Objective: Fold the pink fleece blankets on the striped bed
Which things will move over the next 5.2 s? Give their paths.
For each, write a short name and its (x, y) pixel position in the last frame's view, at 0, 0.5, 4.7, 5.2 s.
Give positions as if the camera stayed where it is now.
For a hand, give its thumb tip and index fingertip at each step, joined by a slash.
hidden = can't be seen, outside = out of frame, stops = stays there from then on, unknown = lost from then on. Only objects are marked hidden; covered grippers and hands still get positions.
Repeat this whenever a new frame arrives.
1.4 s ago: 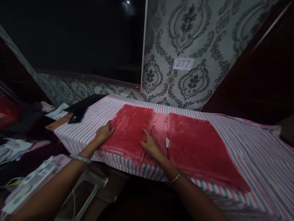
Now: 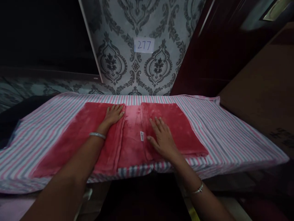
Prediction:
right hand: (144, 138)/(146, 123) (140, 145)/(141, 131) (225, 134)/(231, 132) unknown

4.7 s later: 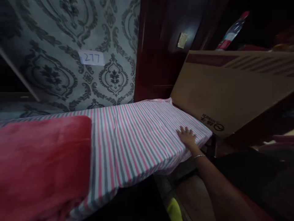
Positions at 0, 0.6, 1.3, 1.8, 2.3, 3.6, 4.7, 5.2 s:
pink fleece blanket: (44, 163) hidden hidden (32, 133) (95, 121) (98, 151) (104, 148) (99, 153)

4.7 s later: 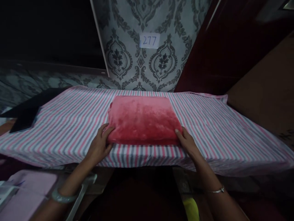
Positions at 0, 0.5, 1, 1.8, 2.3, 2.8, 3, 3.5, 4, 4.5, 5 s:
pink fleece blanket: (143, 120) (139, 122) (139, 126) (139, 126) (139, 126) (139, 126) (139, 126) (142, 127) (141, 127) stops
left hand: (112, 141)/(114, 128) (101, 141)/(105, 131) (132, 126)/(130, 112) (132, 128)/(130, 116) (130, 129)/(128, 120) unknown
right hand: (175, 130)/(175, 129) (171, 134)/(171, 130) (149, 121)/(151, 110) (150, 125)/(152, 115) (151, 125)/(153, 115) (119, 111)/(118, 102) (116, 114)/(115, 108) (117, 113)/(116, 107) (119, 114)/(113, 114) (124, 102)/(125, 103) (124, 101)/(125, 103)

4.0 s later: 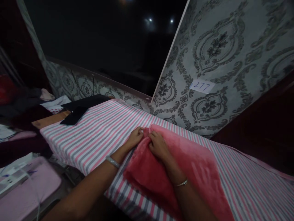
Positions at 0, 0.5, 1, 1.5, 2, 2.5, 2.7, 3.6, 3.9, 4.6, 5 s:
pink fleece blanket: (175, 173) (176, 170) (177, 171) (176, 167) (176, 166) (176, 166) (176, 166) (176, 166) (176, 167) stops
left hand: (144, 134)/(145, 131) (144, 131)/(144, 131) (151, 132)/(147, 132) (151, 132)/(149, 133) (153, 128)/(153, 131) (156, 128)/(152, 133) (157, 128)/(153, 133) (150, 143)/(145, 143) (147, 147)/(147, 144) (156, 126)/(154, 130) (145, 128)/(142, 131)
right hand: (152, 143)/(146, 139) (166, 134)/(165, 136) (166, 134)/(165, 136) (164, 135)/(165, 137) (166, 134)/(165, 135) (164, 133)/(164, 136) (164, 134)/(163, 136) (157, 138)/(157, 138) (158, 137)/(157, 138) (157, 143)/(150, 132) (157, 145)/(154, 144)

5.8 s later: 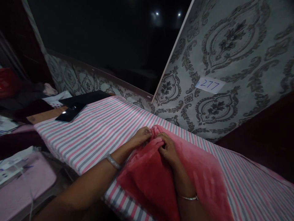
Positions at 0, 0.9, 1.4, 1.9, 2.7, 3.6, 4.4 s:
pink fleece blanket: (175, 175) (175, 176) (174, 175) (174, 175) (173, 176) (183, 186) (174, 175)
left hand: (154, 134)/(151, 134) (159, 139)/(158, 138) (148, 146)/(151, 145) (143, 147)/(147, 148) (151, 146)/(150, 141) (149, 137)/(146, 139) (115, 134)/(115, 134)
right hand: (157, 144)/(155, 144) (158, 142)/(156, 143) (157, 143)/(155, 144) (154, 147)/(148, 139) (151, 140)/(151, 129) (155, 140)/(153, 132) (171, 153)/(169, 145)

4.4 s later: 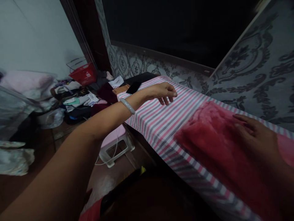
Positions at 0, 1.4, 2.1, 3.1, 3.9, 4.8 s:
pink fleece blanket: (232, 153) (232, 153) (232, 153) (232, 153) (235, 142) (230, 147)
left hand: (178, 97)/(176, 98) (240, 106)/(234, 98) (225, 109)/(218, 104) (206, 132)/(212, 123) (183, 130)/(201, 126) (182, 138)/(198, 134)
right hand: (235, 123)/(232, 118) outside (273, 131)/(270, 129) (260, 173)/(265, 156) outside outside

